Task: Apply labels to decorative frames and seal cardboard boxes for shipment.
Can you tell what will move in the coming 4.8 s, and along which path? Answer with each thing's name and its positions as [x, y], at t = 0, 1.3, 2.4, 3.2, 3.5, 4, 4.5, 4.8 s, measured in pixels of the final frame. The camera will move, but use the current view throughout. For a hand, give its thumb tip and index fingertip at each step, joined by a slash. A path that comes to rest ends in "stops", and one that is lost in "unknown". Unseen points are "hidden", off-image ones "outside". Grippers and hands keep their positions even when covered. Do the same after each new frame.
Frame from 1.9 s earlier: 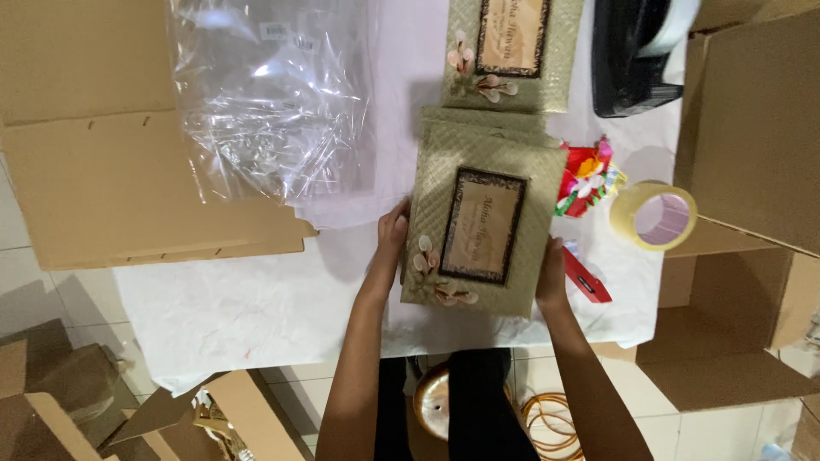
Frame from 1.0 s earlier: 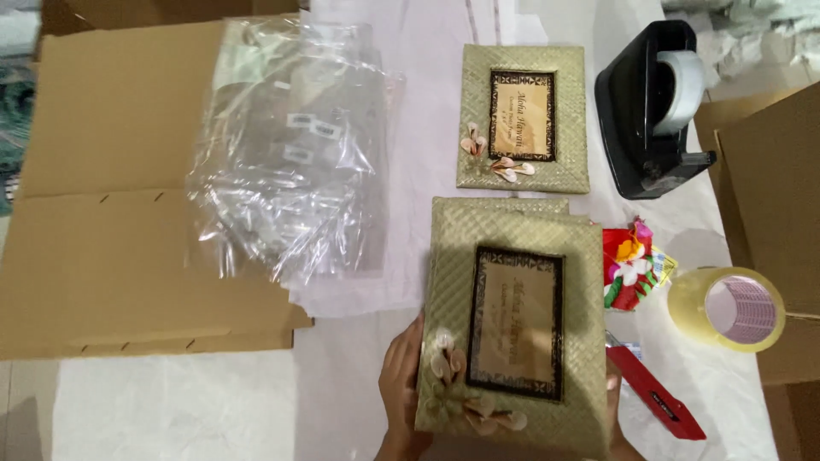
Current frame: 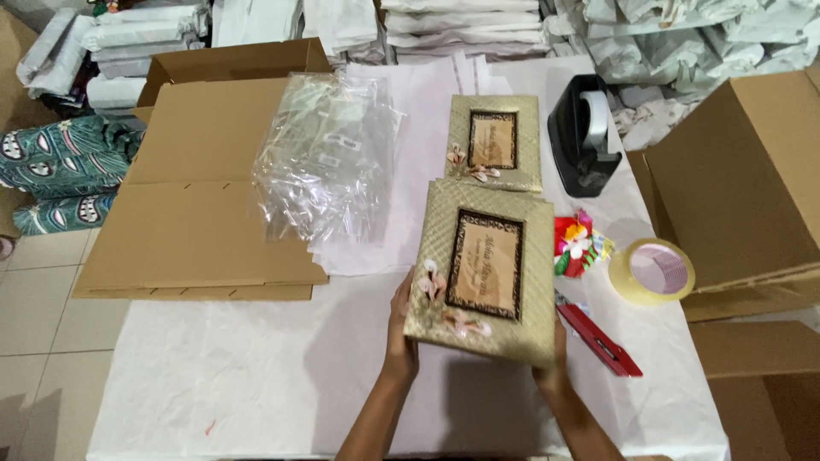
woven photo frame with flower decoration: [486, 269] [466, 120] [444, 127] [433, 336] [433, 334] [437, 337] [441, 340] [441, 343]
stack of woven photo frames: [482, 259] [455, 133] hidden [453, 198] stops
red floral cloth: [574, 245] [574, 245] [574, 245] [574, 245] [554, 229] [546, 303] [508, 307] [505, 307]
left hand: [416, 295]/[417, 265] [393, 143]/[404, 131] [408, 253]/[379, 206] [359, 337]/[374, 332] [358, 340]/[371, 335] [362, 354]/[375, 349] [367, 357]/[376, 348] [365, 361]/[374, 352]
right hand: [540, 295]/[521, 287] [515, 131]/[513, 139] [527, 173]/[541, 120] [485, 285]/[490, 266] [549, 256]/[543, 238] [551, 303]/[549, 300] [491, 357]/[501, 315] [492, 352]/[499, 317]

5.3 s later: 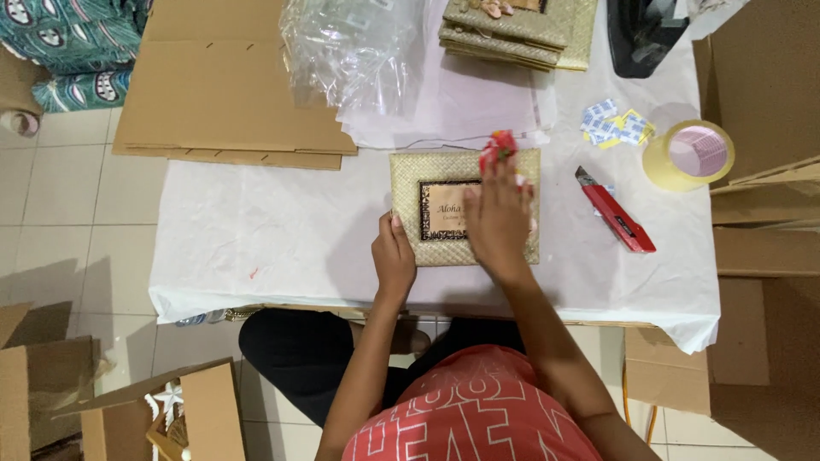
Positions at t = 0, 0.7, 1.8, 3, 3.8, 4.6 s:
red floral cloth: [498, 151] [530, 154] [511, 150] [520, 189] [515, 199] [517, 159]
left hand: [394, 222]/[401, 215] [393, 219]/[403, 218] [397, 217]/[404, 217] [395, 216]/[402, 215] [396, 214]/[392, 205] [398, 216]/[391, 195]
right hand: [467, 187]/[488, 158] [479, 191]/[522, 164] [482, 182]/[501, 161] [522, 199]/[520, 183] [529, 203]/[519, 201] [526, 163]/[519, 160]

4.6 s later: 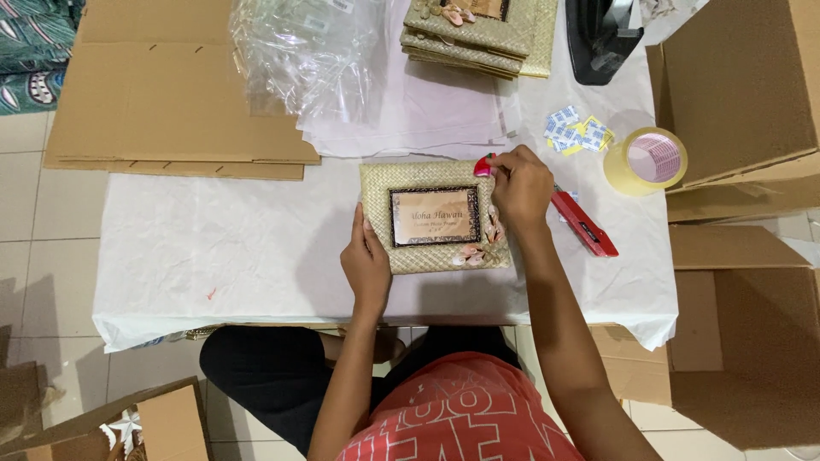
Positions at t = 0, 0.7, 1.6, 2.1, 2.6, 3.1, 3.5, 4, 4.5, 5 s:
red floral cloth: [486, 165] [490, 196] [484, 200] [490, 180] [488, 175] [488, 197] [493, 171] [489, 191] [499, 172] [481, 194]
right hand: [495, 169]/[488, 166] [501, 205]/[490, 199] [489, 207]/[485, 200] [493, 186]/[493, 181] [495, 180]/[483, 177] [494, 197]/[482, 197] [503, 171]/[489, 169] [482, 216]/[476, 210] [496, 179]/[494, 163] [479, 210]/[479, 204]

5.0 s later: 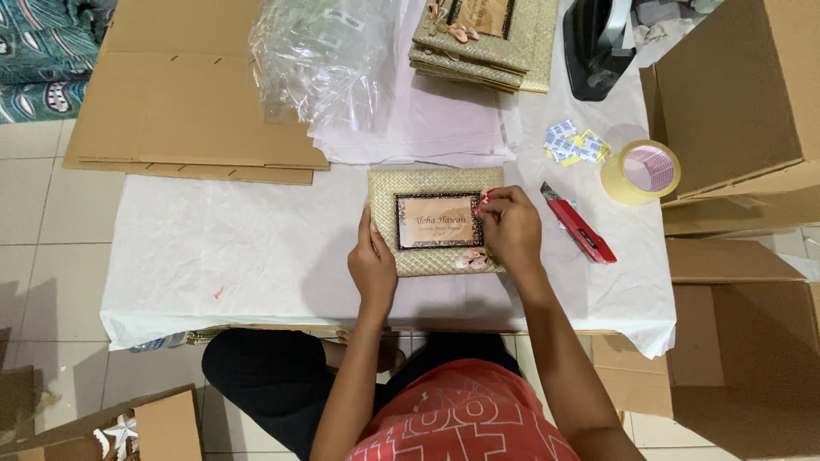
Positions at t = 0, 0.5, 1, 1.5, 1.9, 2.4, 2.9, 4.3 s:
red floral cloth: [484, 201] [499, 178] [499, 185] [499, 190] [499, 169] [497, 192] [494, 179] [498, 191]
right hand: [482, 217]/[482, 211] [493, 187]/[497, 177] [491, 199]/[493, 190] [490, 201]/[493, 195] [495, 176]/[498, 169] [486, 207]/[490, 202] [485, 190]/[491, 186] [481, 211]/[496, 186]

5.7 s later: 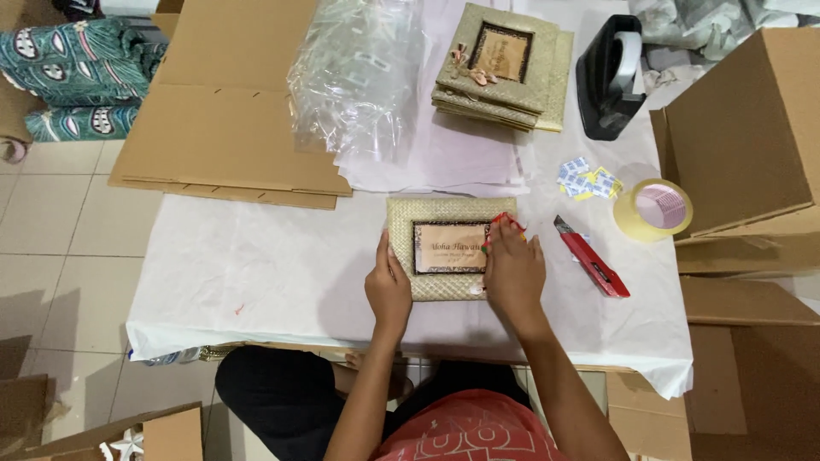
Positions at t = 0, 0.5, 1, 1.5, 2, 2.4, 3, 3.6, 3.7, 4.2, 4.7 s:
red floral cloth: [505, 227] [519, 209] [511, 214] [496, 208] [492, 210] [502, 210] [470, 211] [437, 210] [448, 210] [497, 210] [456, 208]
right hand: [492, 246]/[494, 225] [497, 230]/[513, 205] [481, 240]/[503, 209] [460, 235]/[483, 205] [459, 233]/[474, 206] [461, 235]/[489, 204] [431, 240]/[456, 208] [410, 238]/[419, 208] [420, 237]/[432, 207] [461, 230]/[485, 205] [419, 234]/[440, 205]

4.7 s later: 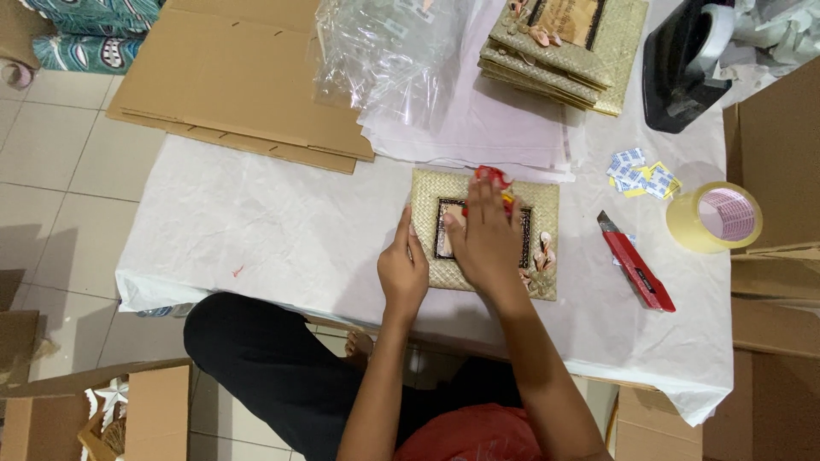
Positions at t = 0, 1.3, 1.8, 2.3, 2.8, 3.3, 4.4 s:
red floral cloth: [491, 187] [538, 192] [494, 184] [450, 181] [461, 182] [521, 192] [436, 182]
right hand: [445, 212]/[472, 182] [492, 211]/[523, 187] [446, 213]/[475, 181] [409, 219]/[427, 180] [428, 215]/[436, 183] [493, 226]/[505, 187] [422, 203]/[413, 175]

